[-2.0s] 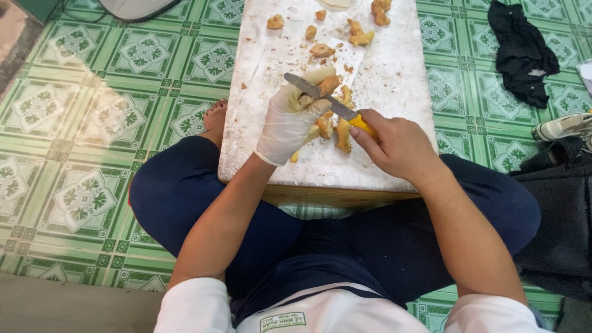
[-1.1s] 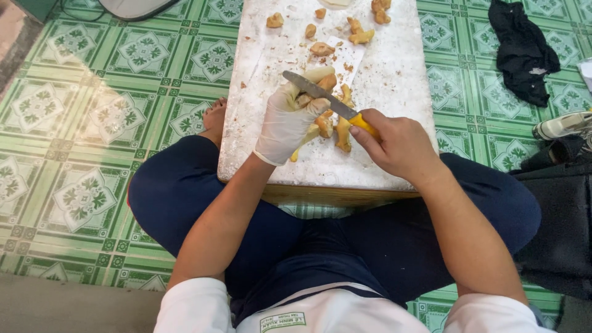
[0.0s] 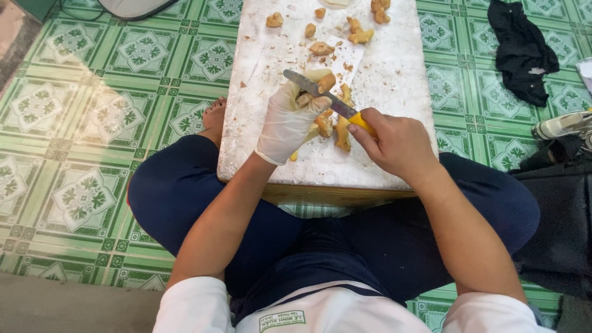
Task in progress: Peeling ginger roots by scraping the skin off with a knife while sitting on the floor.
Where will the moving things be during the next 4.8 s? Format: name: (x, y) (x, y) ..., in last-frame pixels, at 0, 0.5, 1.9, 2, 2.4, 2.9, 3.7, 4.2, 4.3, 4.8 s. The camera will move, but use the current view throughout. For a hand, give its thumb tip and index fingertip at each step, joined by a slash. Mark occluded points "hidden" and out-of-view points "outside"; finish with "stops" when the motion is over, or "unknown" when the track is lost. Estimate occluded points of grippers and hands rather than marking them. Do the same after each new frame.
knife with yellow handle: (343, 109) (344, 109) (343, 110) (343, 110) (343, 109) (343, 109) (343, 109) (345, 109) (347, 104) (364, 94)
elongated piece of ginger root: (316, 91) (317, 89) (318, 92) (318, 93) (316, 95) (318, 94) (319, 94) (315, 93) (310, 85) (295, 70)
left hand: (332, 97)/(321, 70) (328, 97)/(316, 70) (333, 98)/(322, 77) (334, 98)/(322, 78) (333, 98)/(320, 79) (332, 98)/(320, 79) (329, 94)/(319, 73) (330, 91)/(322, 77) (325, 93)/(317, 67) (296, 71)/(300, 55)
right hand: (356, 127)/(364, 121) (356, 128)/(363, 123) (355, 127)/(363, 122) (355, 127)/(363, 123) (355, 128)/(363, 123) (356, 127)/(364, 123) (356, 128)/(363, 122) (357, 126)/(365, 121) (357, 122)/(370, 117) (370, 112)/(379, 96)

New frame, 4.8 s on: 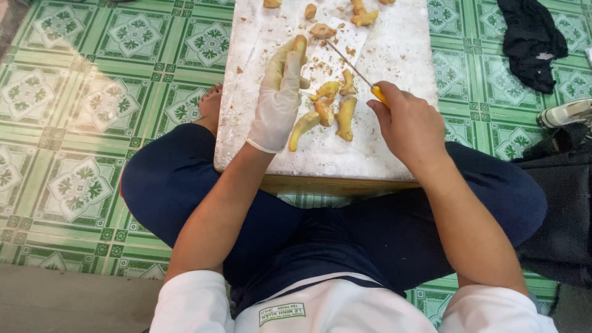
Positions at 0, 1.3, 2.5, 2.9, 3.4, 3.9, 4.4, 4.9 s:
knife with yellow handle: (368, 83) (346, 96) (348, 91) stops
elongated piece of ginger root: (297, 57) (326, 68) (320, 72) (318, 74) (314, 78) (312, 80) stops
left hand: (298, 57)/(302, 41) (320, 102)/(329, 45) (326, 93)/(325, 60) (326, 92)/(322, 63) (323, 94)/(319, 67) (334, 87)/(313, 58) (336, 85)/(315, 64) (334, 89)/(315, 71)
right hand: (374, 103)/(383, 86) (361, 113)/(370, 98) (363, 108)/(375, 96) stops

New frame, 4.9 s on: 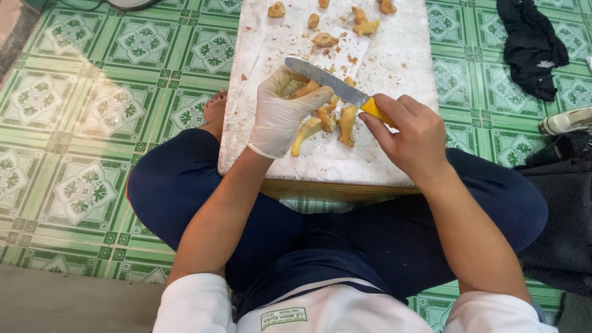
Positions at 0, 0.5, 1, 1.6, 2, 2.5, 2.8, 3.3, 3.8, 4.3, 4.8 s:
knife with yellow handle: (350, 93) (389, 75) (353, 96) (348, 103) (353, 97) (375, 79) (363, 88) (376, 79) (346, 97) stops
elongated piece of ginger root: (311, 87) (318, 90) (315, 90) (316, 89) (314, 93) (316, 83) (317, 104) (320, 91) (322, 79) (324, 79) (320, 83)
left hand: (334, 94)/(316, 76) (332, 94)/(320, 74) (333, 91)/(322, 77) (329, 101)/(329, 78) (326, 105)/(323, 81) (278, 65)/(328, 60) (270, 62)/(335, 69) (276, 64)/(330, 61) (323, 108)/(329, 64) (331, 105)/(331, 57) (329, 101)/(327, 63)
right hand: (366, 112)/(373, 99) (390, 97)/(398, 85) (366, 114)/(375, 101) (366, 118)/(373, 107) (370, 112)/(379, 102) (387, 98)/(391, 93) (378, 102)/(379, 98) (386, 96)/(396, 88) (367, 113)/(373, 93) (362, 114)/(368, 95) (361, 113)/(367, 94)

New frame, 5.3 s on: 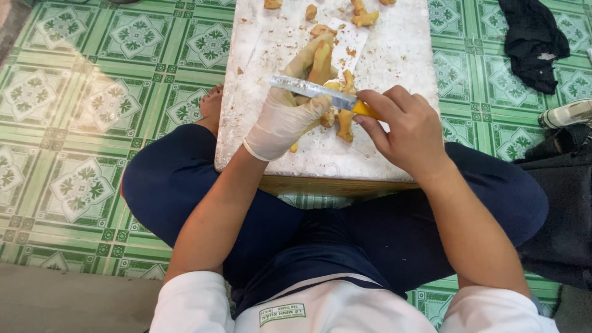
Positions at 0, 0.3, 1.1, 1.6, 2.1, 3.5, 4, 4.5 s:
elongated piece of ginger root: (319, 69) (321, 71) (317, 79) (320, 80) (318, 81) (314, 82) stops
left hand: (331, 105)/(319, 44) (328, 104)/(321, 48) (329, 104)/(322, 60) (332, 111)/(325, 60) (331, 112)/(325, 64) (327, 104)/(319, 71) (327, 105)/(321, 74) (328, 103)/(320, 84)

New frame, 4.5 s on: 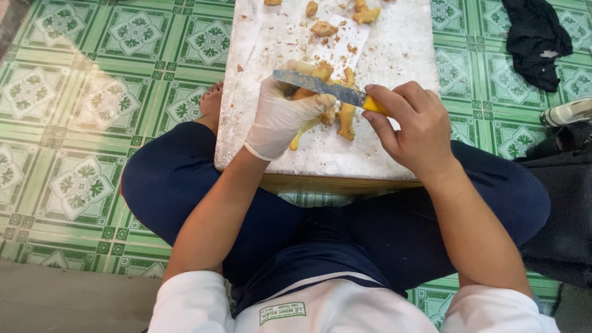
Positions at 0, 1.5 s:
knife with yellow handle: (345, 94) (365, 74)
right hand: (367, 109)/(371, 87) (382, 89)/(386, 70)

